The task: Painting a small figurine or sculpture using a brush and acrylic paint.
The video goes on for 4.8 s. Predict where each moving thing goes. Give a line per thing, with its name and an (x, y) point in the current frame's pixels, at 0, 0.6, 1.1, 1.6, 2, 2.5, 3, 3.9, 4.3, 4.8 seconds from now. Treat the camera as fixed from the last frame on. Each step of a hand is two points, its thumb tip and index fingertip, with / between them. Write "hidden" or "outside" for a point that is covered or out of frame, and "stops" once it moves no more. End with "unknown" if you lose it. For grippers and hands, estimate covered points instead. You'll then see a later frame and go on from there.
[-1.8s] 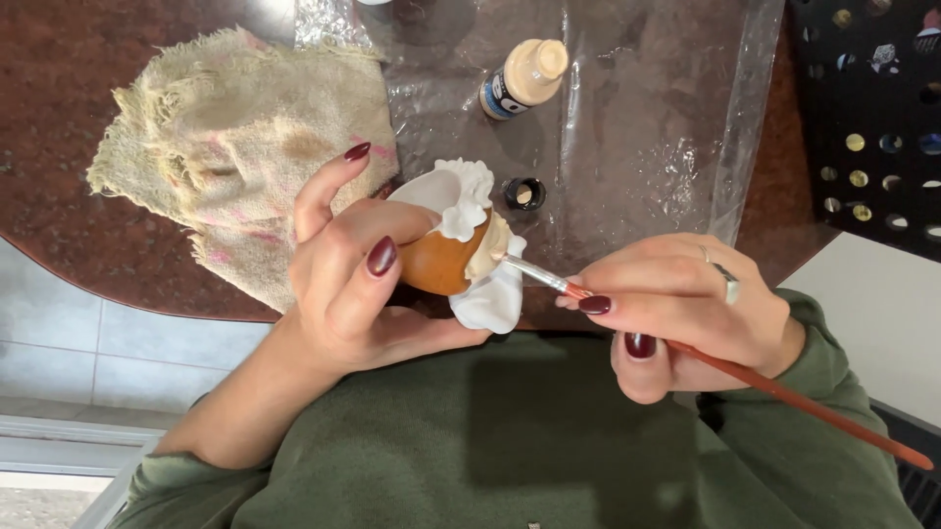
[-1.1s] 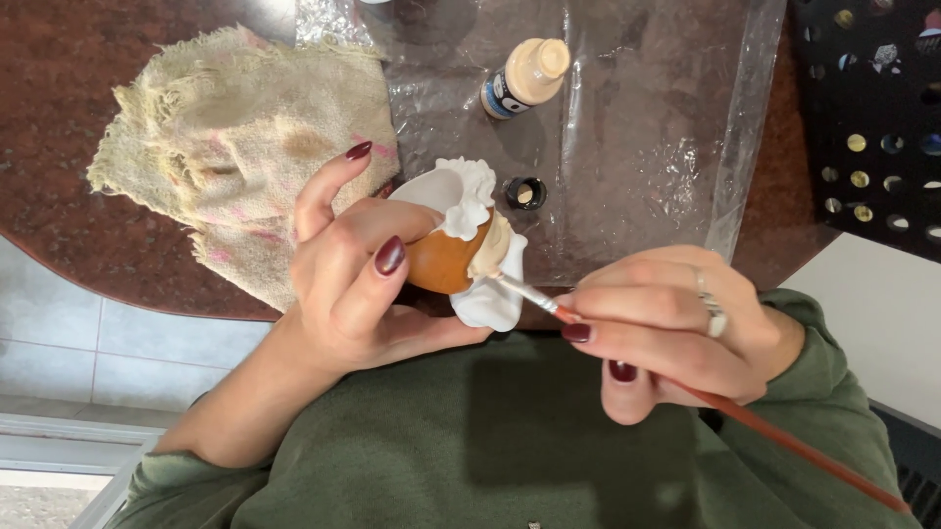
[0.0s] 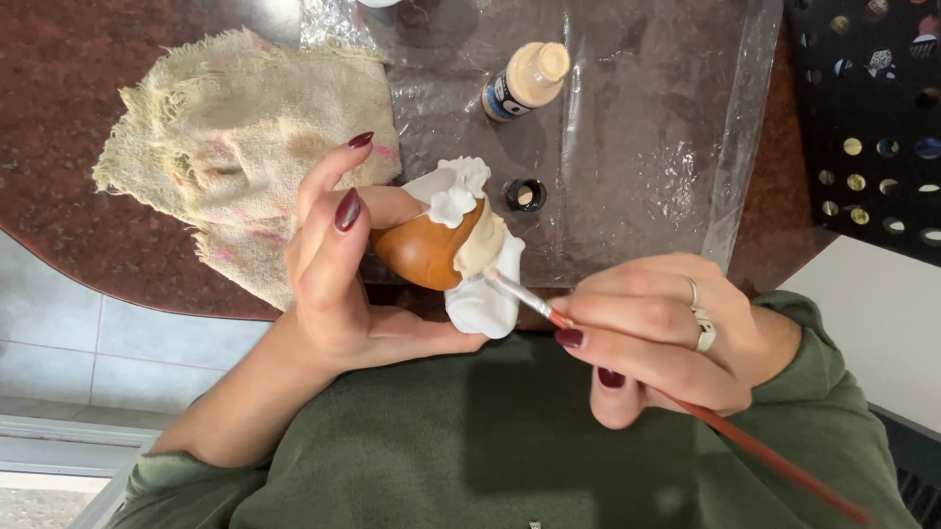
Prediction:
girl figurine planter with caramel hair: (454, 251) (452, 265) (450, 287) stops
orange-handled paintbrush: (676, 398) (750, 300) (724, 309) (724, 333) (722, 318) (722, 325) (727, 342) (718, 323) (715, 334) (722, 302)
left hand: (497, 324)/(369, 182) (490, 347)/(319, 272) (457, 350)/(372, 477) (425, 401)/(390, 463) (447, 369)/(376, 467) (464, 339)/(375, 464) (454, 354)/(383, 452) (474, 332)/(375, 455) stops
right hand: (592, 336)/(587, 316) (665, 296)/(650, 290) (669, 300)/(642, 298) (629, 323)/(631, 323) (648, 301)/(638, 299) (638, 322)/(642, 303) (647, 315)/(642, 315) (650, 305)/(650, 303) (638, 308)/(652, 310) (683, 296)/(663, 288)

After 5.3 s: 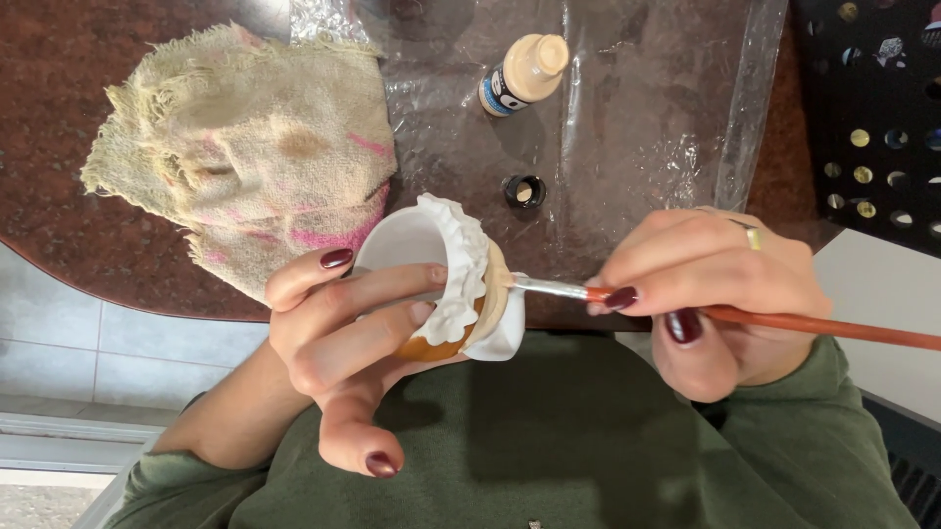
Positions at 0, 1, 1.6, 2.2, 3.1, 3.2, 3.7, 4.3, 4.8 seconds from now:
girl figurine planter with caramel hair: (450, 282) (453, 283) (453, 282) (471, 286) (461, 275) (463, 275) (460, 276) (464, 275) (468, 276)
orange-handled paintbrush: (728, 314) (698, 422) (678, 441) (773, 309) (763, 338) (741, 358) (757, 342) (762, 327) (770, 329)
left hand: (471, 333)/(377, 462) (475, 340)/(357, 446) (476, 334)/(363, 442) (528, 377)/(353, 163) (527, 364)/(347, 131) (527, 368)/(344, 144) (527, 365)/(340, 149) (528, 364)/(353, 143) (527, 360)/(356, 151)
right hand: (665, 301)/(648, 295) (616, 360)/(617, 351) (608, 399)/(615, 383) (692, 299)/(702, 275) (640, 308)/(678, 291) (625, 317)/(669, 302) (624, 318)/(653, 296) (633, 306)/(656, 279) (640, 308)/(675, 288)

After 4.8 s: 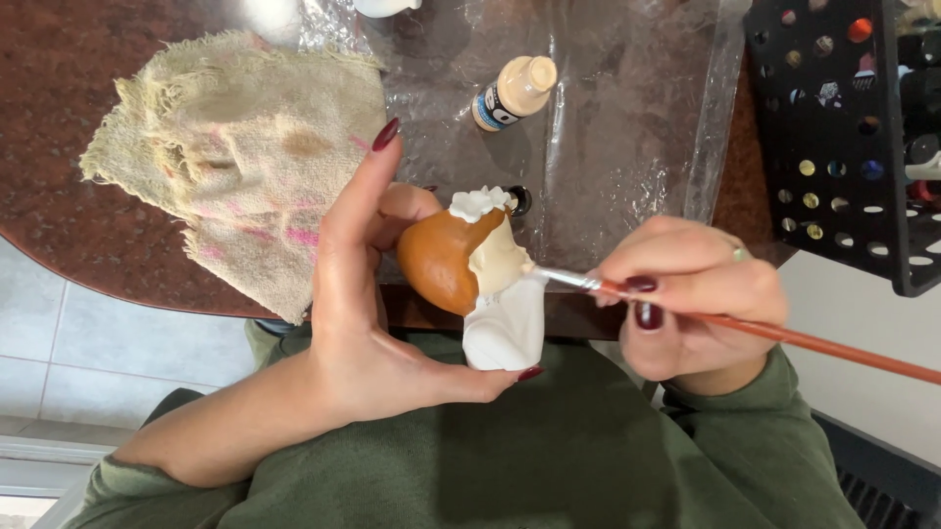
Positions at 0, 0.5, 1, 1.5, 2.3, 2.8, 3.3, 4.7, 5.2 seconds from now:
girl figurine planter with caramel hair: (473, 273) (482, 280) (476, 284) (472, 287) (482, 292) (484, 283) (477, 287) (484, 280) (475, 278)
orange-handled paintbrush: (738, 325) (730, 331) (722, 399) (706, 399) (717, 388) (735, 357) (698, 408) (704, 401) (731, 284)
left hand: (522, 358)/(382, 152) (529, 355)/(412, 159) (529, 353)/(409, 163) (523, 351)/(421, 174) (525, 329)/(478, 260) (519, 347)/(463, 231) (530, 347)/(424, 167) (521, 336)/(469, 219) (530, 334)/(438, 213)
right hand: (625, 309)/(656, 290) (630, 314)/(660, 290) (599, 355)/(620, 345) (587, 352)/(612, 334) (597, 357)/(616, 342) (633, 342)/(657, 317) (575, 356)/(594, 338) (567, 346)/(575, 331) (651, 301)/(648, 283)

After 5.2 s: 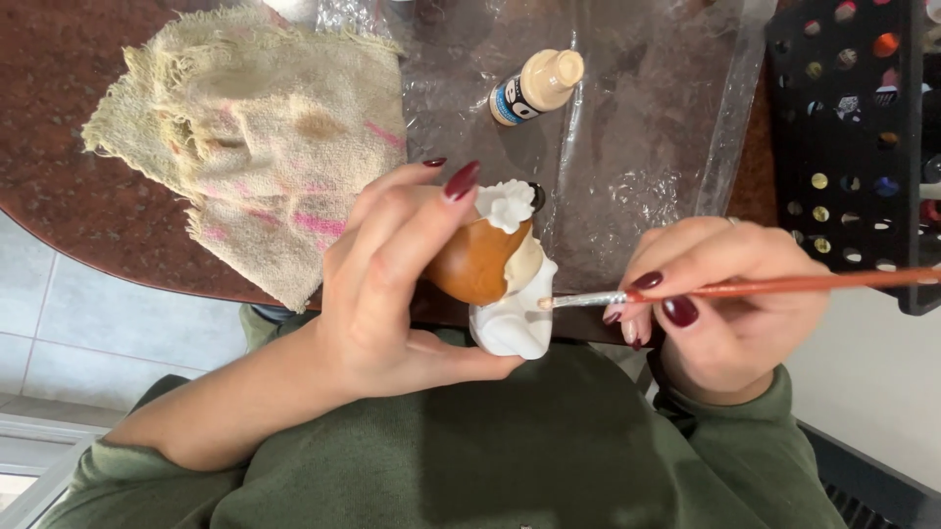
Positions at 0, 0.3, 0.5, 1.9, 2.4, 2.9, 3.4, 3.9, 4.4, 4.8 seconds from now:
orange-handled paintbrush: (750, 288) (737, 309) (735, 316) (728, 332) (727, 324) (730, 309) (734, 310) (737, 355) (741, 335) (826, 287)
left hand: (540, 329)/(463, 195) (539, 322)/(455, 199) (541, 328)/(458, 202) (534, 317)/(478, 200) (533, 329)/(472, 206) (531, 337)/(485, 272) (528, 335)/(477, 297) (535, 348)/(477, 253) (537, 348)/(488, 255) (531, 335)/(428, 177)
right hand: (666, 301)/(664, 283) (632, 304)/(621, 285) (613, 303)/(608, 282) (598, 296)/(611, 284) (608, 298)/(620, 283) (623, 295)/(624, 284) (626, 293)/(629, 286) (607, 316)/(622, 296) (622, 307)/(630, 292) (742, 278)/(747, 272)

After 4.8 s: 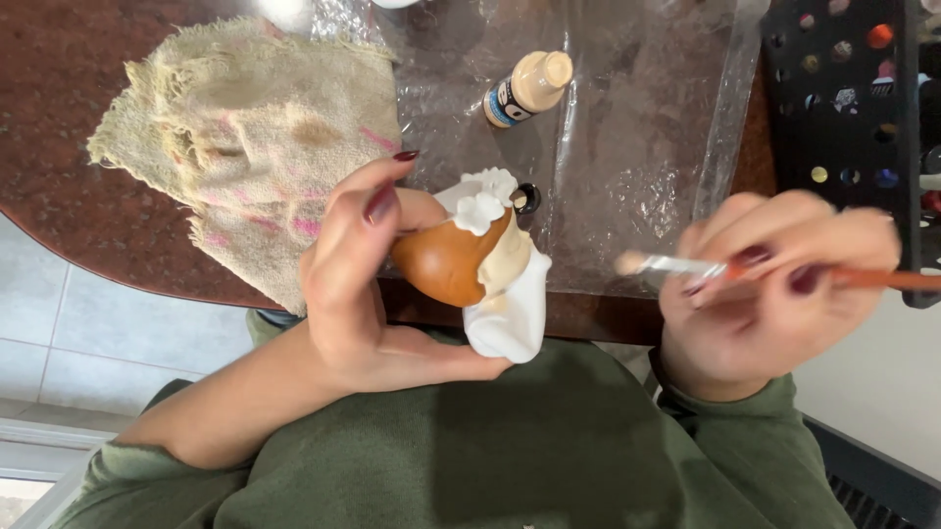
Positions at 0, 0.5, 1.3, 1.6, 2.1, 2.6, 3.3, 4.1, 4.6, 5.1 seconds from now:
girl figurine planter with caramel hair: (473, 264) (485, 311) (483, 308) (467, 318) (476, 305) (513, 243) (419, 215) (462, 179) (464, 169) (466, 167)
orange-handled paintbrush: (816, 275) (635, 234) (575, 247) (536, 274) (676, 243) (656, 289) (852, 224) (666, 192) (785, 319) (693, 363)
left hand: (523, 331)/(404, 178) (508, 413)/(352, 305) (457, 379)/(455, 189) (453, 266)/(419, 301) (395, 265)/(417, 298) (416, 304)/(455, 235) (320, 259)/(356, 209) (382, 238)/(405, 180) (417, 254)/(426, 200) (429, 262)/(432, 212)
right hand: (732, 268)/(738, 262) (549, 411)/(619, 183) (499, 362)/(554, 244) (486, 365)/(507, 271) (545, 389)/(626, 238) (599, 286)/(651, 193) (763, 213)/(746, 197) (571, 180)/(577, 173) (695, 262)/(719, 256) (606, 284)/(618, 270)

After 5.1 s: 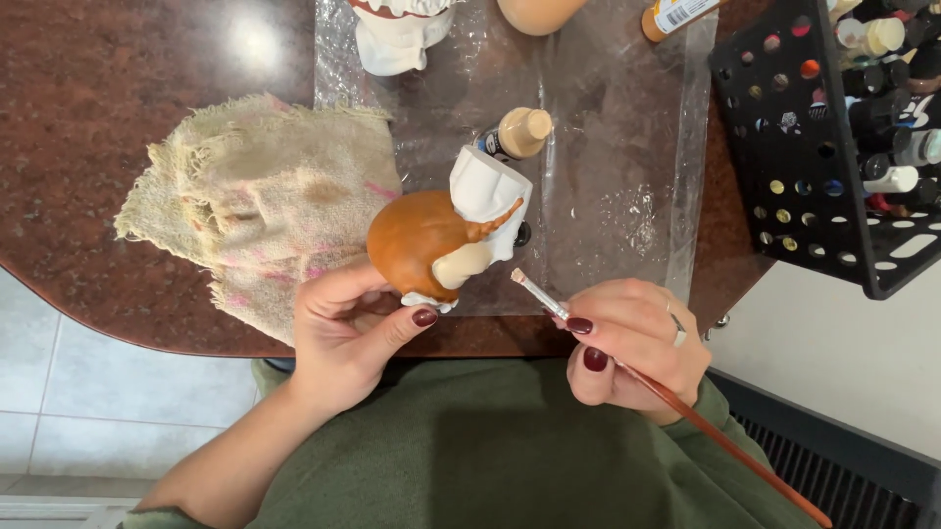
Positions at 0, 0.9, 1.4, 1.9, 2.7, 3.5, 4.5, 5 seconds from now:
orange-handled paintbrush: (669, 397) (667, 389) (654, 390) (628, 380) (645, 376) (620, 379) stops
left hand: (423, 319)/(422, 273) (433, 323)/(428, 279) (437, 325)/(430, 284) (424, 316)/(418, 269) (413, 304)/(406, 258) (404, 296)/(399, 249) (408, 298)/(400, 250) (411, 301)/(405, 255)
right hand: (586, 329)/(594, 317) (573, 312)/(580, 302) (564, 314)/(570, 304) (552, 309)/(555, 298) (560, 305)/(563, 299) (543, 312)/(547, 301) (546, 308)/(547, 301) (538, 307)/(543, 296)

